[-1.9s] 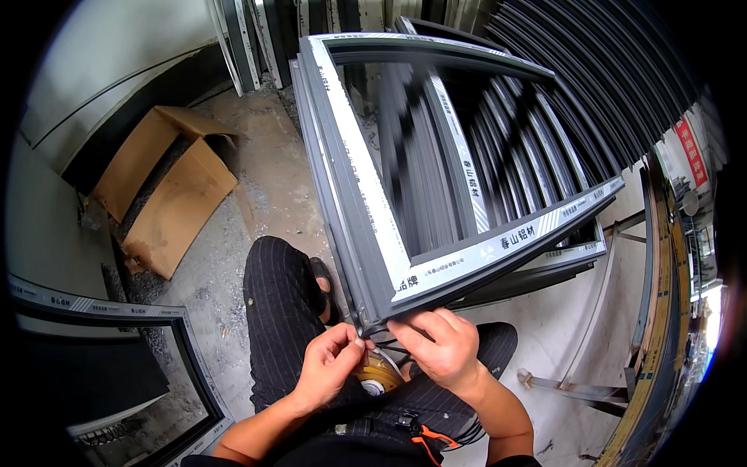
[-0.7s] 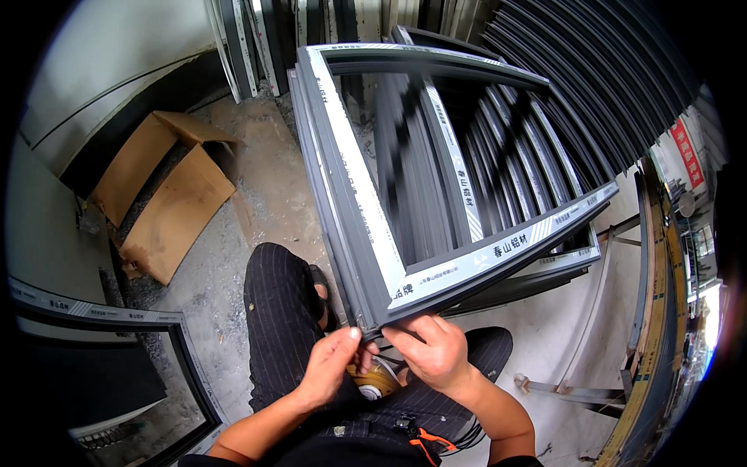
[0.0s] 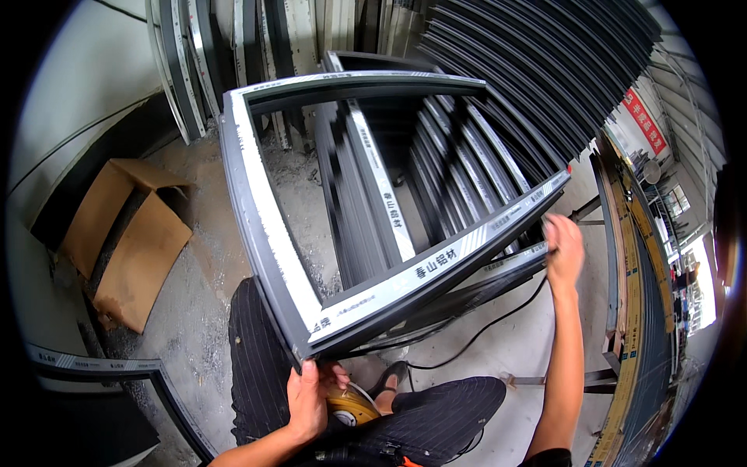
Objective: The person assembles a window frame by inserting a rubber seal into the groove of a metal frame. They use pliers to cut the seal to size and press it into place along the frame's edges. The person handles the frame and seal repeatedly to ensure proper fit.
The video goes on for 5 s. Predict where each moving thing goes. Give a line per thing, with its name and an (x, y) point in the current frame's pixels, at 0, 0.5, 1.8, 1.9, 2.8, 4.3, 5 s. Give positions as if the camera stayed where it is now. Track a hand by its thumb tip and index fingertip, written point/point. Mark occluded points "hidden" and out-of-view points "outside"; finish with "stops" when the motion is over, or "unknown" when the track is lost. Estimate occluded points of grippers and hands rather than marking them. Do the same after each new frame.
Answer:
grey metal window frame: (379, 193) (360, 152) (345, 159) (348, 161) (394, 169) (407, 167) (435, 179)
black rubber seal strip: (426, 335) (365, 256) (353, 259) (356, 261) (409, 279) (419, 280) (458, 319)
left hand: (304, 361)/(325, 355) (162, 264)/(182, 268) (182, 184)/(185, 194) (181, 184)/(186, 194) (260, 229)/(272, 250) (236, 186)/(239, 201) (320, 195)/(321, 207)
right hand: (552, 226)/(553, 218) (449, 242)/(451, 241) (558, 297)/(560, 287) (548, 290)/(551, 282) (539, 294)/(543, 289) (532, 304)/(535, 294) (551, 403)/(555, 393)

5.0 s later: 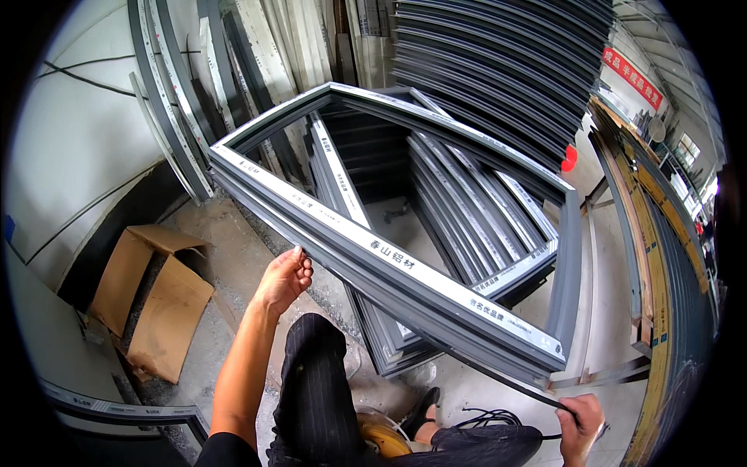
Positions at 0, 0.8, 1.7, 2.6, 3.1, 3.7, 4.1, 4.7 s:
grey metal window frame: (403, 210) (413, 209) (421, 220) (428, 213) (424, 210) (428, 213) (431, 217) (442, 218)
black rubber seal strip: (438, 344) (439, 335) (461, 351) (479, 354) (372, 336) (413, 364) (416, 365) (435, 401)
left hand: (298, 248)/(302, 259) (308, 246)/(304, 261) (370, 288)/(356, 303) (340, 233)/(300, 225) (317, 173)/(302, 166) (333, 241)/(332, 250) (333, 237)/(329, 251) (373, 298)/(365, 313)
right hand: (561, 412)/(564, 402) (557, 383)/(551, 400) (546, 383)/(542, 397) (536, 339)/(536, 327) (453, 348)/(463, 330) (484, 440)/(492, 431) (475, 441)/(476, 435) (469, 440)/(469, 435)

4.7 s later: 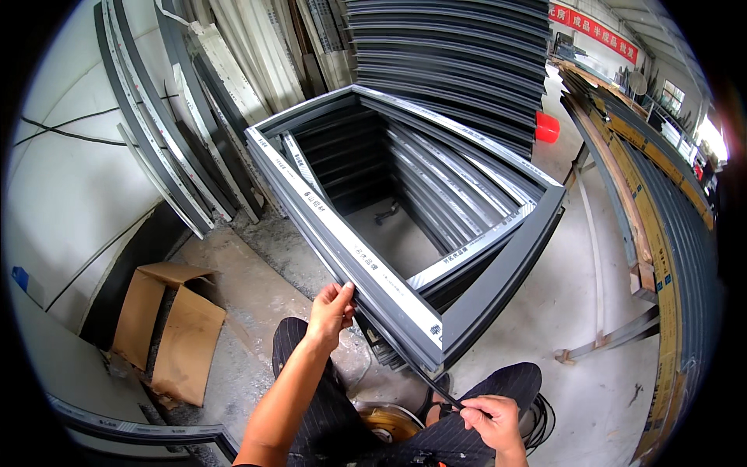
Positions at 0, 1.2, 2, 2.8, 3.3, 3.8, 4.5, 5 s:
grey metal window frame: (399, 201) (413, 210) (412, 214) (415, 233) (412, 220) (407, 237) stops
black rubber seal strip: (420, 374) (435, 387) (425, 378) (382, 438) (323, 393) (331, 396) (336, 395) (320, 385)
orange-handled pliers: hidden outside outside outside outside outside (431, 459) (404, 454)
left hand: (350, 284)/(345, 298) (420, 364)/(412, 377) (394, 342)/(411, 368) (347, 380)/(374, 376) (308, 316)/(333, 320) (310, 392)/(328, 397) (333, 401)/(336, 406) (310, 393)/(307, 398)
right hand: (462, 411)/(463, 406) (454, 406)/(459, 392) (445, 403)/(442, 386) (459, 346)/(476, 358) (406, 314)/(429, 331) (436, 395)/(444, 388) outside/(432, 452) (420, 439)/(387, 437)

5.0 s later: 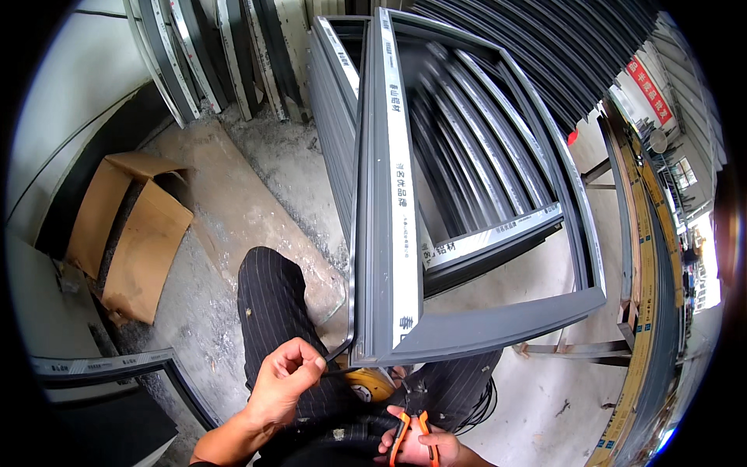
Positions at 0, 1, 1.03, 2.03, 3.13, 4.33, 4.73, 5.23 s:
black rubber seal strip: (336, 350) (338, 352) (338, 352) (344, 355) (347, 378) (366, 364) stops
orange-handled pliers: (412, 432) (350, 393) (350, 393) (384, 407) (421, 441) stops
left hand: (323, 360)/(318, 366) (320, 366)/(314, 365) (320, 366)/(314, 364) (332, 372)/(324, 371) (349, 344)/(352, 351) (357, 363)/(363, 371) (352, 331)/(335, 337) (351, 322)/(335, 328)
right hand: (429, 417)/(390, 409) (340, 414)/(347, 387) (339, 413)/(347, 386) (374, 416)/(389, 397) (359, 406)/(348, 403) (400, 376)/(396, 363) stops

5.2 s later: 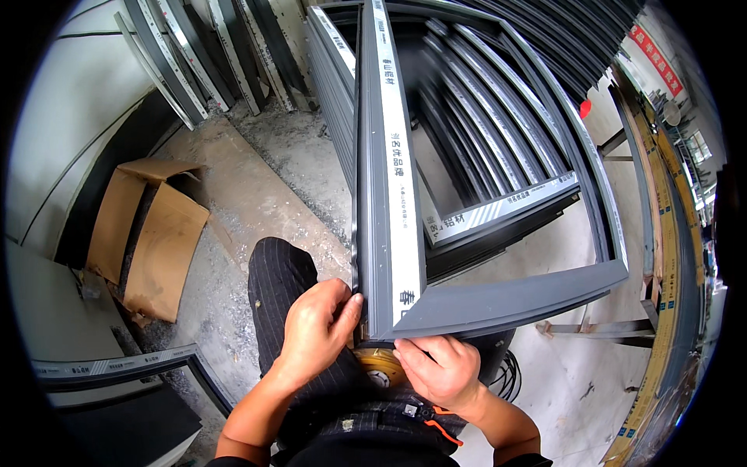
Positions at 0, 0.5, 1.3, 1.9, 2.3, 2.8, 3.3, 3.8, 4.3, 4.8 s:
grey metal window frame: (481, 173) (483, 174) (479, 175) (483, 176) (487, 174) (441, 128) (418, 116) stops
black rubber seal strip: (371, 343) (377, 343) (377, 346) (364, 344) (452, 344) (468, 268) (418, 268) (326, 244) (300, 237) (308, 237)
left hand: (357, 301)/(342, 309) (367, 343)/(366, 351) (368, 339)/(375, 348) (381, 344)/(384, 347) (365, 335)/(367, 338) (225, 184)/(235, 191) (236, 179)/(242, 199) (312, 236)/(341, 252) (364, 293)/(356, 299) (364, 302)/(360, 303)
right hand: (406, 355)/(402, 344) (410, 357)/(401, 341) (408, 360)/(404, 340) (409, 360)/(401, 343) (545, 334)/(552, 327) (638, 278)/(643, 270) (578, 319)/(581, 300) (486, 377)/(488, 356) (282, 397)/(290, 387) (280, 397)/(299, 389)

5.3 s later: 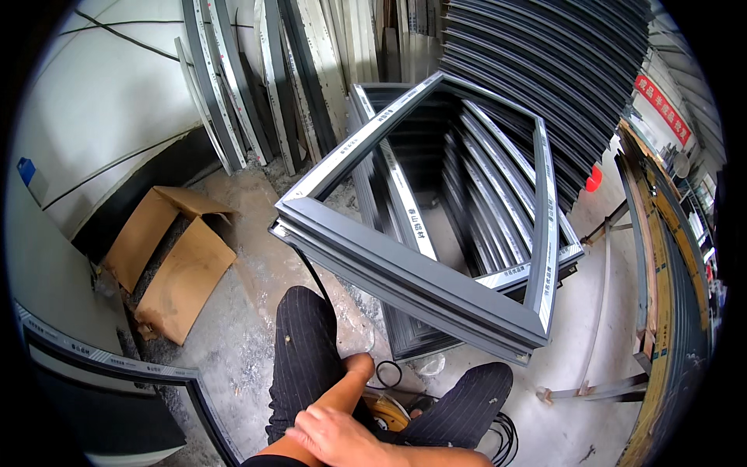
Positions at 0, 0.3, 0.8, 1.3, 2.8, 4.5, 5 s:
black rubber seal strip: (327, 298) (327, 292) (348, 316) (421, 325) (432, 327) (476, 346) (504, 356)
left hand: (372, 360)/(365, 361) (370, 329)/(365, 330) (379, 352)/(387, 340) (296, 251)/(308, 258) (305, 246)/(304, 254) (422, 312)/(431, 337) (475, 337)/(478, 359)
right hand: (295, 440)/(305, 432) (353, 418)/(356, 407) (374, 385)/(397, 346) (535, 383)/(543, 375) (574, 359)/(559, 384) (536, 377)/(541, 376) (533, 375)/(537, 375)

